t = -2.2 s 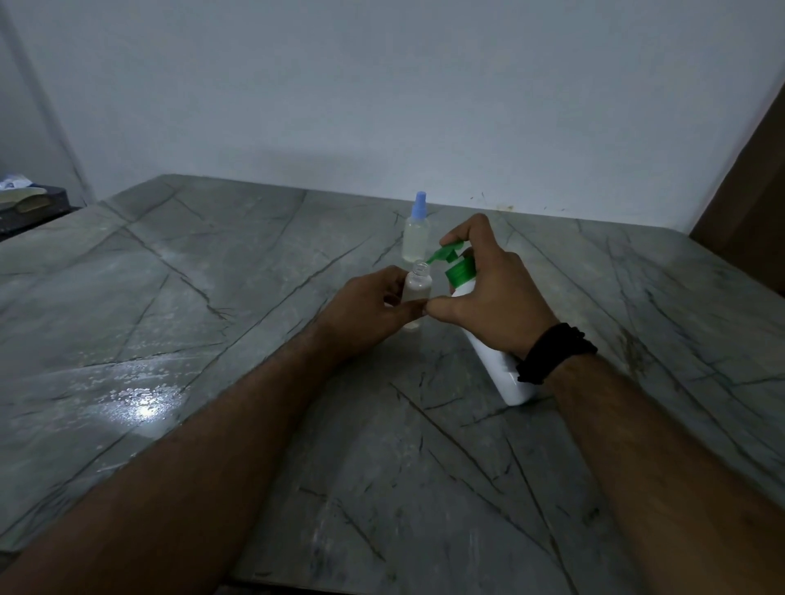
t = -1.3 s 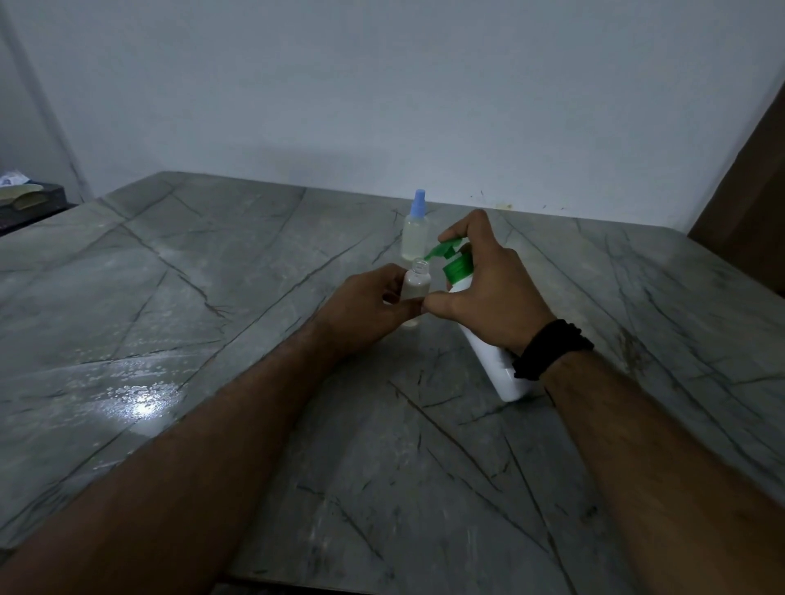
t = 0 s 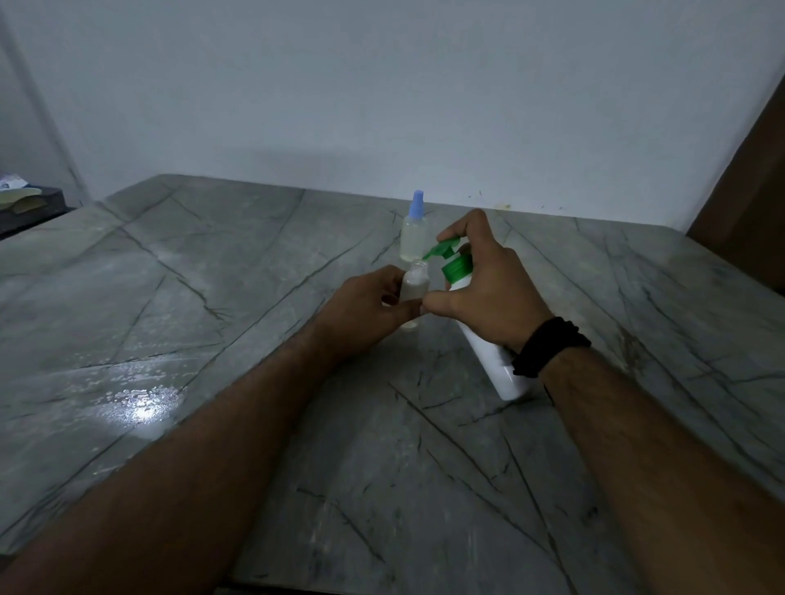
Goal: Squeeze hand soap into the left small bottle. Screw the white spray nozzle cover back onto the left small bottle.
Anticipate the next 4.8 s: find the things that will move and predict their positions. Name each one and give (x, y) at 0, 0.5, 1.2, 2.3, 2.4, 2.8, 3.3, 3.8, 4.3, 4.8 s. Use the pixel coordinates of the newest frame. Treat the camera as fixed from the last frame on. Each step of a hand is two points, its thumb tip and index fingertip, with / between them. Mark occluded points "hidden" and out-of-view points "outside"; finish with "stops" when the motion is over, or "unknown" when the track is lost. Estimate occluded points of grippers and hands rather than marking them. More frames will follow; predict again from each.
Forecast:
white soap bottle with green pump: (482, 332) (482, 332) (497, 267) (521, 273) stops
white spray nozzle with tube: hidden hidden hidden (381, 326) (387, 313) (363, 271) (323, 224) (333, 192) (350, 193) (345, 187)
left hand: (429, 302)/(416, 281) (429, 302)/(416, 282) (432, 293)/(409, 229) (393, 300)/(368, 291) (400, 314)/(371, 302) (375, 274)/(357, 264) (345, 226)/(329, 220) (344, 201)/(343, 201) (357, 205)/(356, 197) (353, 203)/(356, 195)
right hand: (420, 299)/(444, 242) (421, 299)/(443, 241) (447, 250)/(535, 191) (446, 240)/(466, 195) (426, 261)/(439, 218) (397, 293)/(425, 231) (391, 300)/(427, 238) (387, 301)/(426, 238) (382, 302)/(418, 238) (381, 303)/(417, 238)

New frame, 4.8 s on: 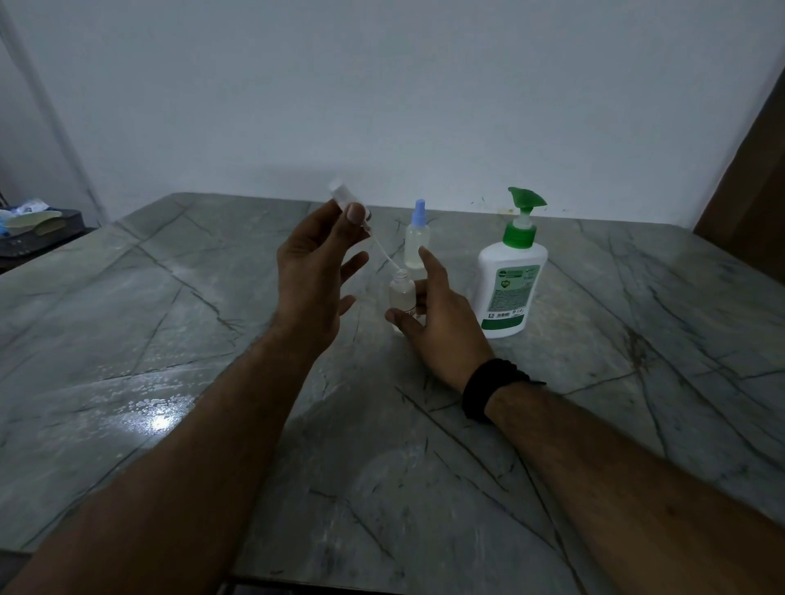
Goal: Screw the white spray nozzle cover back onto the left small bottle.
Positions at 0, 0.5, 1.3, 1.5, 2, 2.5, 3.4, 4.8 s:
white spray nozzle with tube: (347, 200) (408, 255) stops
left hand: (356, 215)/(358, 207) (413, 271)/(404, 252) (416, 271)/(402, 269) (418, 270)/(417, 263) (416, 263)/(411, 254) (425, 272)/(405, 249) (418, 270)/(401, 242) (421, 272)/(404, 266)
right hand: (386, 310)/(419, 246) (388, 309)/(435, 243) stops

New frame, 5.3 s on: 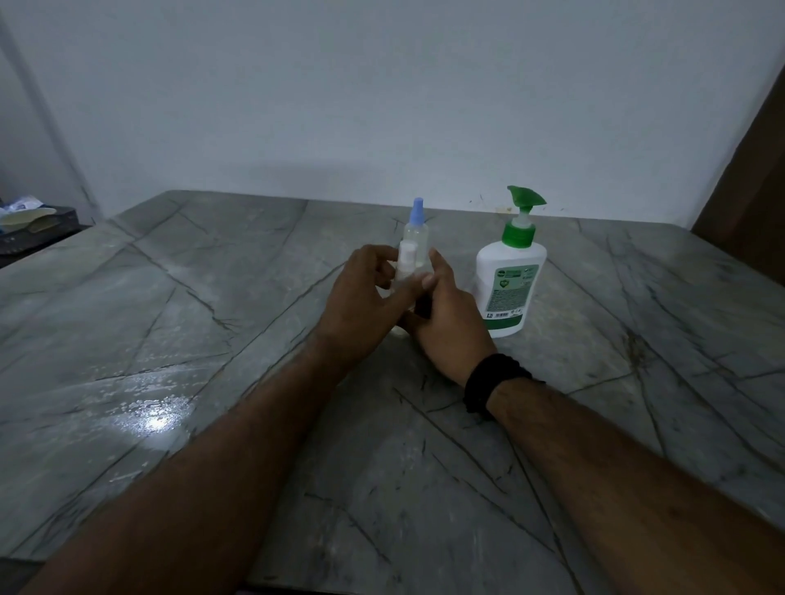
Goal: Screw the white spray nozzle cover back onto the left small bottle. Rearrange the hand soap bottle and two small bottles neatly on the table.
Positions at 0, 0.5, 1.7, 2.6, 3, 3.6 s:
left hand: (424, 277)/(400, 258) (411, 269)/(410, 274) (420, 277)/(406, 265) (418, 276)/(398, 263) (417, 276)/(399, 263) (418, 303)/(398, 271)
right hand: (392, 308)/(432, 245) (389, 306)/(428, 244) (392, 316)/(423, 239) (481, 305)/(517, 272) (475, 304)/(526, 258) (474, 315)/(507, 270)

